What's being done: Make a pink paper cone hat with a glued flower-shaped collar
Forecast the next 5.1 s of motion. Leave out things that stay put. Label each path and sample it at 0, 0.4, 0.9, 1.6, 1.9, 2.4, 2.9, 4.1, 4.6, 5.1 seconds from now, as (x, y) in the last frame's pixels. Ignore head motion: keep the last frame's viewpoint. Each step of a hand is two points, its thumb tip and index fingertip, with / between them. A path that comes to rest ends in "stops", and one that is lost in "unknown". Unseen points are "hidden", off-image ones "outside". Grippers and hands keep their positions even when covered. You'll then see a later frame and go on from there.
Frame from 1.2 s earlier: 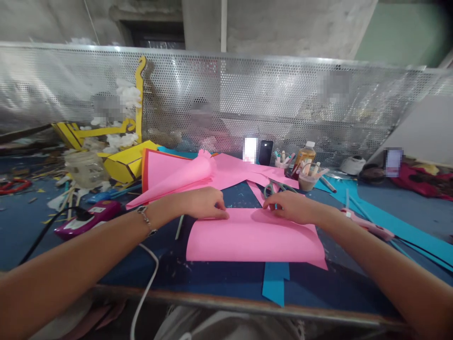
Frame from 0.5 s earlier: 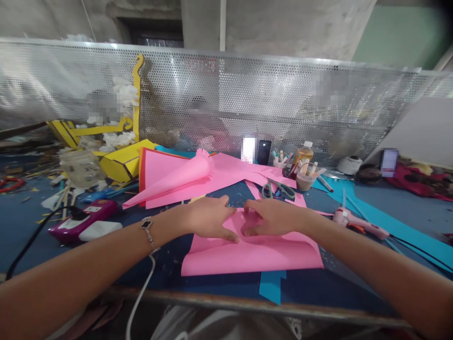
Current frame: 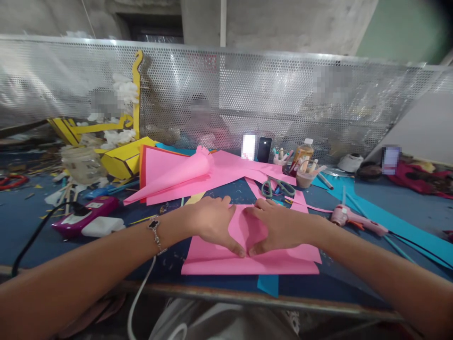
left hand: (246, 255)/(235, 213) (247, 256)/(236, 219) (251, 270)/(240, 222) (254, 277)/(242, 227) (253, 278)/(243, 226) (250, 280)/(243, 220) (223, 290)/(227, 223) (189, 284)/(225, 228) (218, 260)/(237, 247) unknown
right hand: (250, 255)/(246, 215) (251, 260)/(247, 220) (252, 261)/(246, 219) (256, 273)/(244, 221) (257, 275)/(246, 224) (262, 277)/(244, 221) (279, 281)/(258, 223) (310, 276)/(264, 216) (306, 269)/(240, 230) (306, 270)/(242, 233)

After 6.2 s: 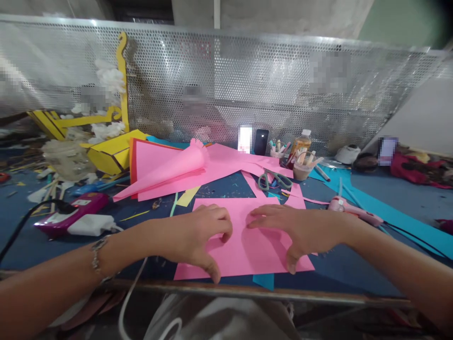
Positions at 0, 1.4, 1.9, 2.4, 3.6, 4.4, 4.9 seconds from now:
pink rectangular paper sheet: (242, 238) (244, 238) (242, 236) (242, 235) (248, 227) (249, 194) (251, 194)
left hand: (225, 286)/(223, 246) (249, 274)/(240, 237) (220, 278)/(223, 211) (197, 293)/(217, 226) (199, 185)/(204, 179) (245, 190)/(247, 174) (234, 180)/(236, 177)
right hand: (287, 267)/(248, 227) (251, 275)/(240, 238) (283, 272)/(261, 236) (304, 264)/(285, 246) (292, 270)/(266, 258) (251, 186)/(252, 177) (264, 184)/(265, 174)

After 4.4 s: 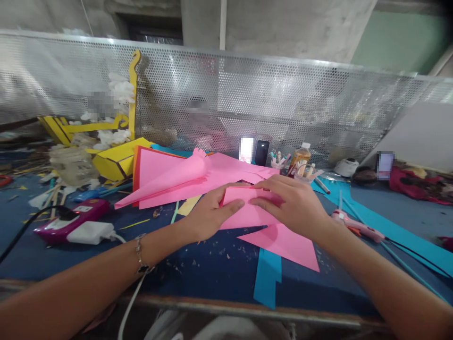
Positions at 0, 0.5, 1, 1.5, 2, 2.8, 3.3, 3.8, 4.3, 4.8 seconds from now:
pink rectangular paper sheet: (251, 206) (253, 206) (250, 205) (249, 205) (250, 206) (251, 234) stops
left hand: (248, 202)/(249, 186) (237, 192)/(238, 189) unknown
right hand: (254, 198)/(254, 189) (265, 196)/(267, 187) (263, 195)/(265, 185) (264, 196)/(264, 183) (265, 194)/(263, 182) (257, 214)/(251, 214) (257, 216)/(251, 216) (254, 217)/(250, 218) (255, 218)/(250, 220) (247, 224)/(252, 220)

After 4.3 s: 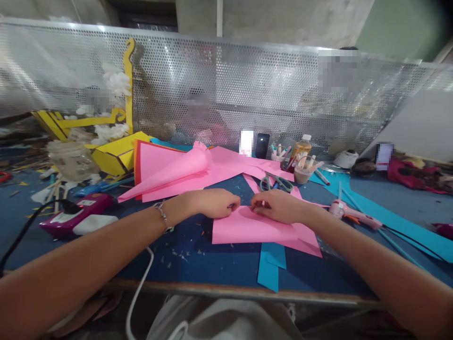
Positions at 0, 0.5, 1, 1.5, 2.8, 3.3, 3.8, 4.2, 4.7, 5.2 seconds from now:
left hand: (227, 210)/(232, 215) (239, 214)/(231, 216) (245, 222)/(234, 214) (244, 222)/(236, 216) (247, 254)/(240, 223) (244, 255)/(237, 229) (243, 258)/(238, 233) (242, 259)/(238, 233) (242, 259)/(239, 233) (248, 253)/(237, 235)
right hand: (257, 209)/(251, 211) (249, 215)/(253, 211) (246, 224)/(254, 212) (246, 225)/(254, 213) (251, 247)/(253, 215) (252, 254)/(252, 219) unknown

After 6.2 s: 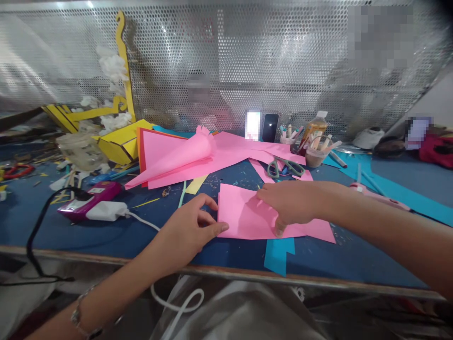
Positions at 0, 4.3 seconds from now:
left hand: (228, 223)/(216, 214) (270, 190)/(269, 188)

